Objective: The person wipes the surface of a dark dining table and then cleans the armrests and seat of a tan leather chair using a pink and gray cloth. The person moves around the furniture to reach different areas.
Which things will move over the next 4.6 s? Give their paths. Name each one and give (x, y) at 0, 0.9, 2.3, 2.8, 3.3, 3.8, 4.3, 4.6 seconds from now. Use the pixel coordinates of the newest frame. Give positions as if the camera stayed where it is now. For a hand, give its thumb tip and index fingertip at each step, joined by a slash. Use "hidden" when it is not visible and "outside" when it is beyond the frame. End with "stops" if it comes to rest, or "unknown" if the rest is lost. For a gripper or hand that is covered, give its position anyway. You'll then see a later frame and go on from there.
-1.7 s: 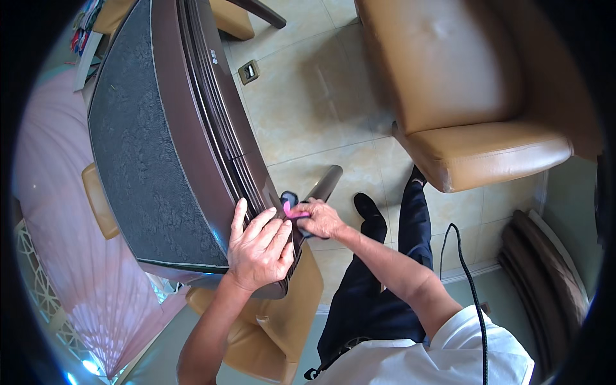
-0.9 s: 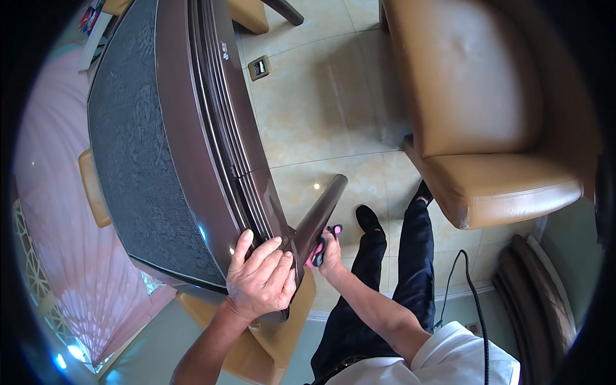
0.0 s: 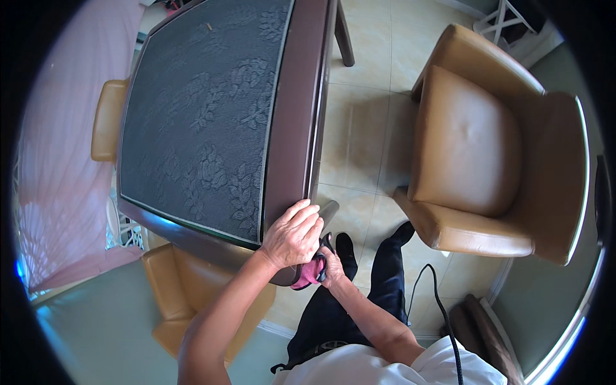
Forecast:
pink and gray cloth: (312, 269) (333, 200) (258, 225) (256, 241) (266, 242) (261, 217) (225, 171) (227, 173)
left hand: (316, 232)/(318, 221) (320, 203)/(315, 181) (276, 251)/(252, 229) (272, 266)/(250, 254) (278, 255)/(252, 231) (262, 225)/(242, 203) (228, 180)/(213, 167) (229, 183)/(212, 171)
right hand: (319, 245)/(314, 243) (319, 207)/(324, 190) (274, 248)/(249, 216) (278, 259)/(241, 233) (289, 253)/(255, 240) (278, 214)/(246, 206) (227, 168)/(208, 157) (238, 183)/(211, 158)

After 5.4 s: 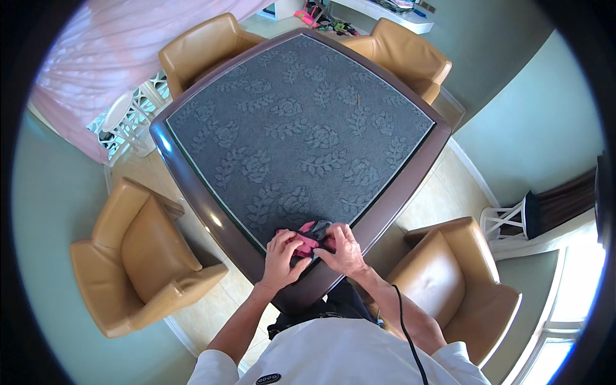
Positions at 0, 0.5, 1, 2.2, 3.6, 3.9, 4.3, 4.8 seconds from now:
pink and gray cloth: (308, 240) (305, 238) (302, 244) (345, 249) (402, 185) (420, 156) (430, 133) (427, 145)
left hand: (305, 261)/(299, 244) (299, 251)/(296, 241) (302, 259)/(297, 242) (338, 260)/(341, 235) (396, 196)/(396, 173) (414, 165)/(416, 144) (427, 141)/(426, 124) (424, 150)/(425, 134)
right hand: (318, 253)/(325, 230) (310, 242)/(314, 217) (316, 250)/(313, 227) (343, 260)/(352, 237) (403, 197)/(408, 176) (422, 166)/(425, 148) (430, 142)/(433, 128) (427, 156)/(431, 140)

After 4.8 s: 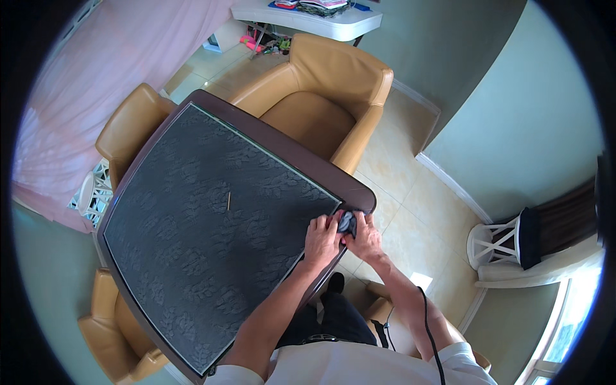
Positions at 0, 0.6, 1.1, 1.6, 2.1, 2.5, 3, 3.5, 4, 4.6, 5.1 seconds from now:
pink and gray cloth: (346, 224) (316, 252) (312, 199) (295, 197) (283, 236) (263, 183) (268, 209) (264, 255) (232, 207) (274, 282) (252, 269)
left hand: (339, 234)/(339, 213) (312, 266)/(305, 246) (312, 213)/(304, 193) (295, 211)/(286, 193) (285, 249)/(274, 231) (264, 194)/(254, 176) (272, 223)/(259, 205) (270, 266)/(255, 250) (236, 220)/(224, 208) (275, 298)/(261, 276) (250, 278)/(242, 267)
right hand: (347, 237)/(355, 212) (323, 263)/(324, 237) (320, 210)/(317, 184) (304, 207)/(298, 184) (295, 242)/(286, 218) (271, 189)/(268, 165) (278, 216)/(270, 196) (274, 259)/(261, 238) (243, 212)/(234, 195) (285, 285)/(274, 267) (258, 275)/(244, 245)

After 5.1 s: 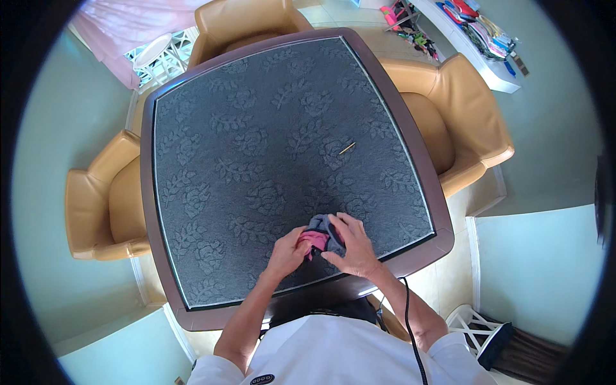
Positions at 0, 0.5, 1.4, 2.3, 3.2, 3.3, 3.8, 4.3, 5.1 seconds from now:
pink and gray cloth: (321, 237) (298, 203) (311, 188) (308, 156) (291, 186) (289, 169) (288, 226) (267, 201) (263, 256)
left hand: (309, 242)/(306, 226) (314, 234)/(306, 209) (315, 205)/(302, 175) (295, 172)/(298, 143) (278, 202)/(282, 172) (276, 181)/(279, 153) (278, 245)/(277, 214) (260, 219)/(254, 188) (260, 276)/(250, 249)
right hand: (325, 248)/(334, 213) (313, 200)/(315, 181) (323, 196)/(322, 171) (319, 167)/(316, 143) (306, 198)/(299, 169) (302, 181)/(296, 153) (305, 240)/(295, 216) (284, 209)/(271, 184) (280, 267)/(265, 247)

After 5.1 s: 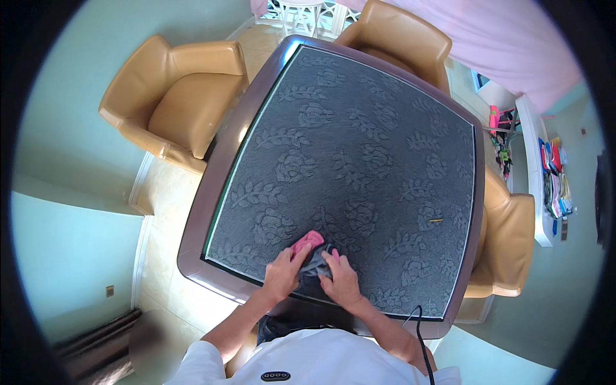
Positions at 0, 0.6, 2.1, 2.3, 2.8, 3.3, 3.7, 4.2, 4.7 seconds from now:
pink and gray cloth: (315, 257) (309, 259) (293, 241) (278, 261) (298, 222) (335, 154) (306, 178) (246, 250) (280, 158)
left hand: (295, 271)/(310, 244) (292, 270)/(304, 245) (274, 252)/(288, 230) (260, 272)/(272, 251) (279, 230)/(293, 207) (317, 160)/(331, 138) (286, 188)/(300, 163) (231, 264)/(237, 239) (263, 168)/(270, 142)
right hand: (322, 275)/(324, 252) (315, 277)/(318, 254) (300, 257)/(303, 235) (286, 279)/(287, 256) (307, 237)/(310, 213) (338, 166)/(348, 146) (310, 193)/(318, 171) (258, 266)/(253, 243) (286, 172)/(289, 147)

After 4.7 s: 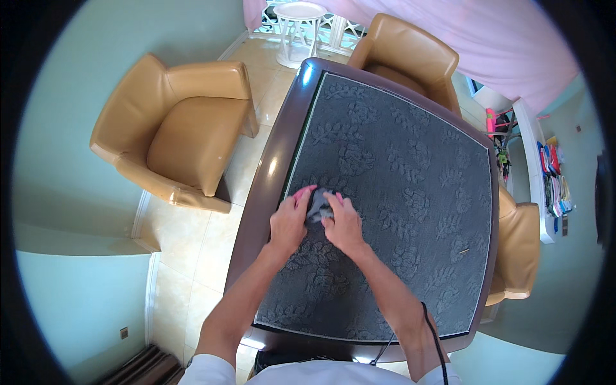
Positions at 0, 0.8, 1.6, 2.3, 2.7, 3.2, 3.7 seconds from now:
pink and gray cloth: (318, 205) (318, 240) (421, 331) (452, 335) (464, 311) (465, 315) (475, 270)
left hand: (299, 216)/(307, 189) (299, 252)/(310, 229) (403, 334)/(425, 324) (441, 336)/(461, 330) (449, 318)/(469, 305) (453, 321)/(472, 309) (465, 277)/(478, 261)
right hand: (325, 219)/(326, 193) (325, 257)/(330, 235) (416, 344)/(431, 333) (447, 345)/(460, 335) (464, 319)/(473, 307) (464, 324)/(473, 310) (475, 277)/(482, 262)

